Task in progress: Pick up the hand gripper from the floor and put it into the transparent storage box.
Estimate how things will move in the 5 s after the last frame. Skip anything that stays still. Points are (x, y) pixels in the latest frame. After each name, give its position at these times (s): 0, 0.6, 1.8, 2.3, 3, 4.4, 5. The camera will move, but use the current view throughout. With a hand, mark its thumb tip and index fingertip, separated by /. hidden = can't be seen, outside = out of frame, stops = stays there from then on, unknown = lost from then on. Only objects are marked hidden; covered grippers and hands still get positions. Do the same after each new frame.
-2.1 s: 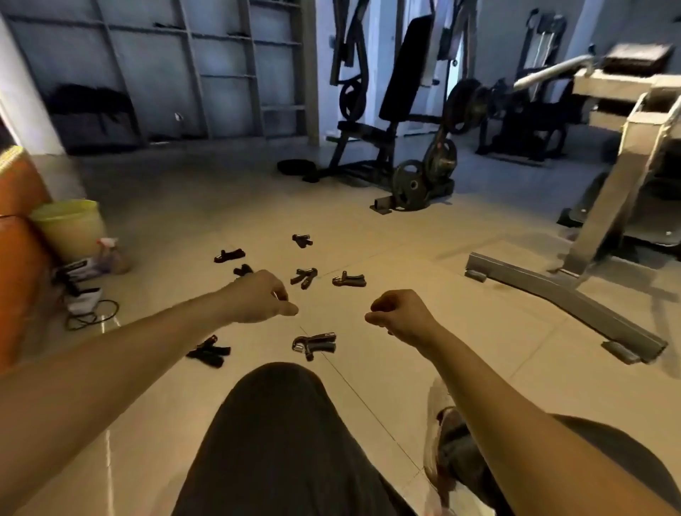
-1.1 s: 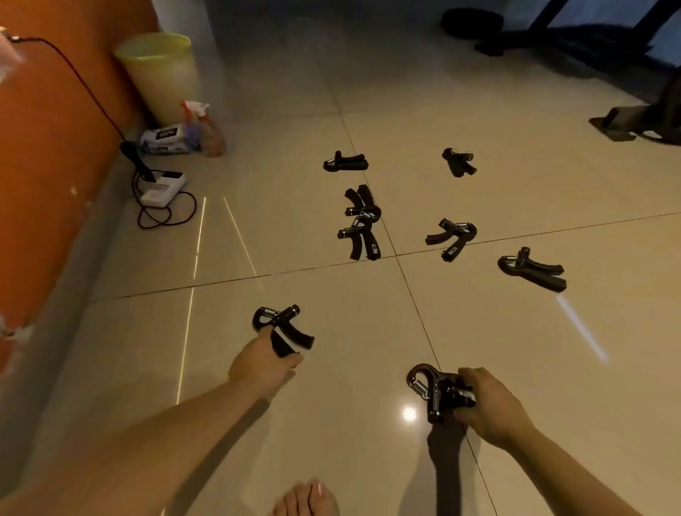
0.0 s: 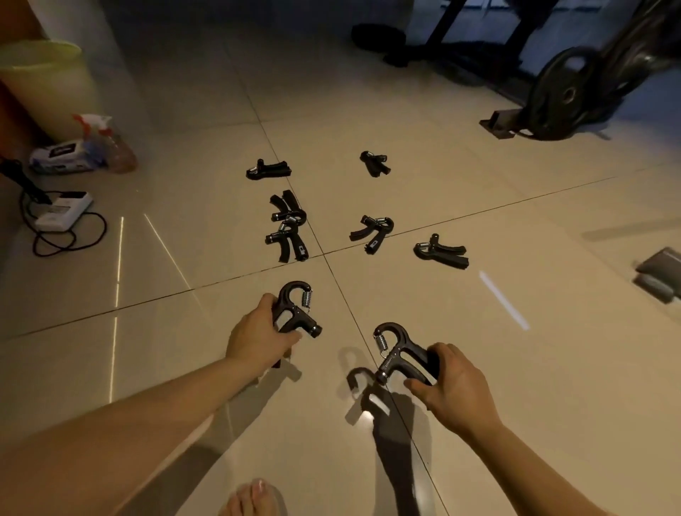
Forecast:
black hand gripper: (292, 317) outside hidden hidden hidden hidden hidden
black hand gripper: (404, 356) outside hidden hidden hidden hidden hidden
left hand: (301, 331)/(282, 309) outside unknown
right hand: (403, 379)/(422, 361) outside unknown

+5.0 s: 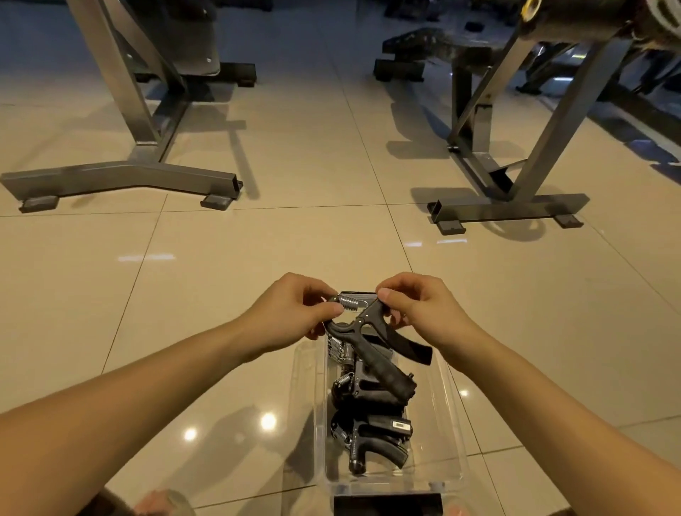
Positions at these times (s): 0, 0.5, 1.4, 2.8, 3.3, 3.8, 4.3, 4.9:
black hand gripper: (372, 335) (364, 346) (362, 380) hidden hidden hidden hidden hidden
left hand: (337, 306)/(341, 308) (343, 344)/(331, 343) (330, 422)/(326, 339) outside unknown
right hand: (381, 291)/(376, 293) (374, 372)/(375, 335) (373, 404)/(373, 366) outside unknown

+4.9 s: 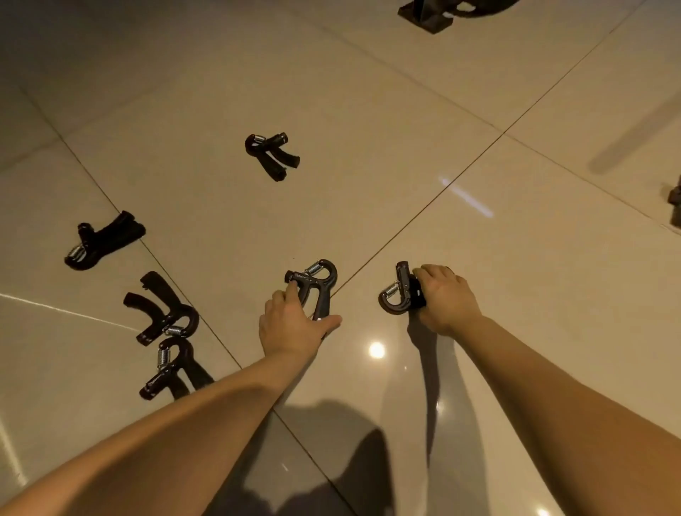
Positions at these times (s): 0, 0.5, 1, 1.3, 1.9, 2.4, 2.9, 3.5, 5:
black hand gripper: (313, 287) (319, 309) (380, 390) outside hidden hidden hidden hidden hidden
black hand gripper: (403, 291) (406, 324) (546, 415) hidden hidden hidden hidden hidden hidden
left hand: (341, 316)/(295, 287) (334, 344)/(302, 315) (399, 475)/(348, 405) outside unknown
right hand: (420, 309)/(417, 277) (405, 350)/(422, 330) (520, 444)/(547, 402) outside unknown

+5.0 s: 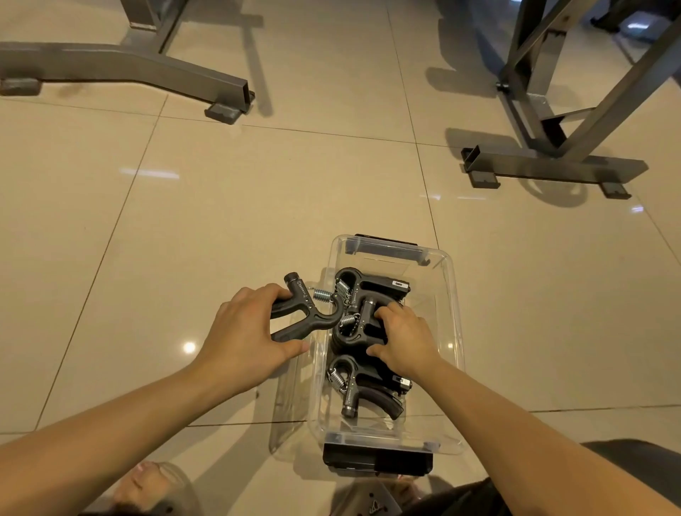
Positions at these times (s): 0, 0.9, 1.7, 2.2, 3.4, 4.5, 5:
black hand gripper: (306, 311) (350, 323) (337, 327) (373, 381) (357, 388) hidden hidden
black hand gripper: (360, 328) (379, 345) (379, 345) (379, 345) (379, 345) hidden hidden
left hand: (311, 341)/(293, 294) (336, 294)/(312, 293) (311, 290)/(308, 301) (334, 419)/(338, 319) (320, 435)/(329, 315) unknown
right hand: (365, 347)/(374, 315) (375, 275)/(369, 276) (342, 349)/(347, 291) (385, 397)/(382, 350) (366, 390)/(368, 353) unknown

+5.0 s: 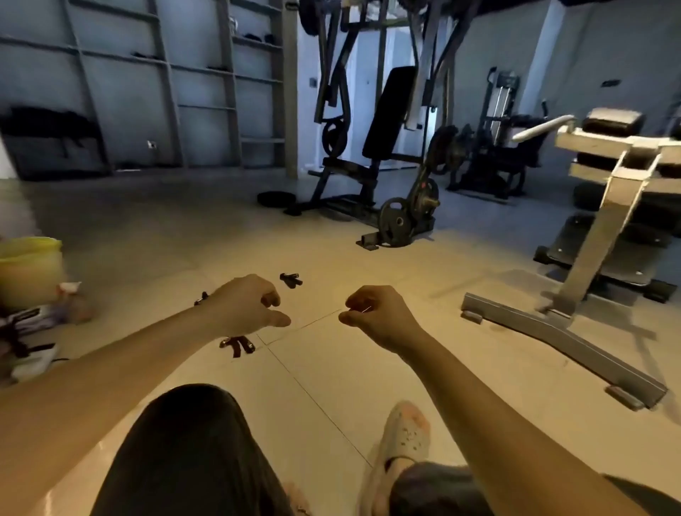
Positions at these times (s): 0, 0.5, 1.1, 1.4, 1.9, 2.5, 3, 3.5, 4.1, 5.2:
black hand gripper: (234, 319) (234, 319) (234, 319) (234, 319) (239, 320) (231, 323) (240, 305) (250, 266) (311, 271) outside
black hand gripper: (237, 345) (237, 345) (237, 345) (237, 345) (243, 341) (252, 343) (270, 314) (285, 270) (368, 270) outside
left hand: (292, 320)/(280, 304) (225, 275)/(217, 268) (214, 300)/(211, 294) (224, 309)/(223, 302) (226, 324)/(239, 309) (223, 331)/(222, 320) (239, 314)/(235, 304) (250, 279)/(241, 262) (315, 293)/(299, 263) outside
right hand: (340, 313)/(346, 303) (251, 287)/(261, 281) (236, 317)/(248, 312) (233, 332)/(244, 333) (243, 341)/(253, 336) (249, 347)/(261, 343) (267, 319)/(280, 314) (283, 282)/(298, 272) (366, 293)/(388, 271) outside

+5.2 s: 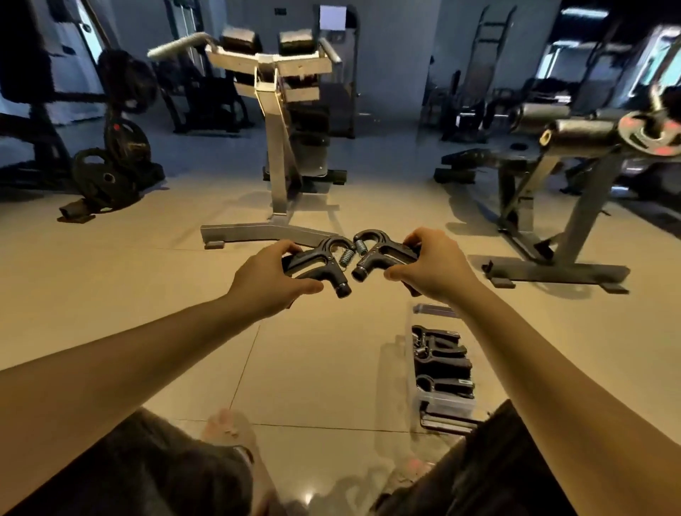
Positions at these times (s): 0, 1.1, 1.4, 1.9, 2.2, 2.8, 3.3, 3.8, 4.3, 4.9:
black hand gripper: (322, 264) (413, 294) (405, 299) (409, 303) (408, 304) (416, 295) (432, 313) (420, 295) (421, 271) (418, 273)
black hand gripper: (381, 255) (449, 347) (438, 371) (437, 379) (437, 382) (446, 354) stops
left hand: (322, 283)/(305, 251) (412, 302)/(403, 283) (403, 305)/(395, 290) (407, 309)/(400, 295) (405, 310)/(398, 296) (417, 300)/(406, 286) (425, 278)/(421, 280) (401, 265)/(405, 261) (413, 270)/(414, 256) (405, 243)/(408, 248)
right hand: (383, 272)/(401, 247) (451, 360)/(457, 344) (447, 384)/(446, 366) (446, 389)/(442, 369) (448, 389)/(443, 372) (431, 290)/(429, 300) (429, 284)/(434, 288) (428, 276)/(438, 275) (435, 274)/(431, 276) (436, 266)/(438, 266)

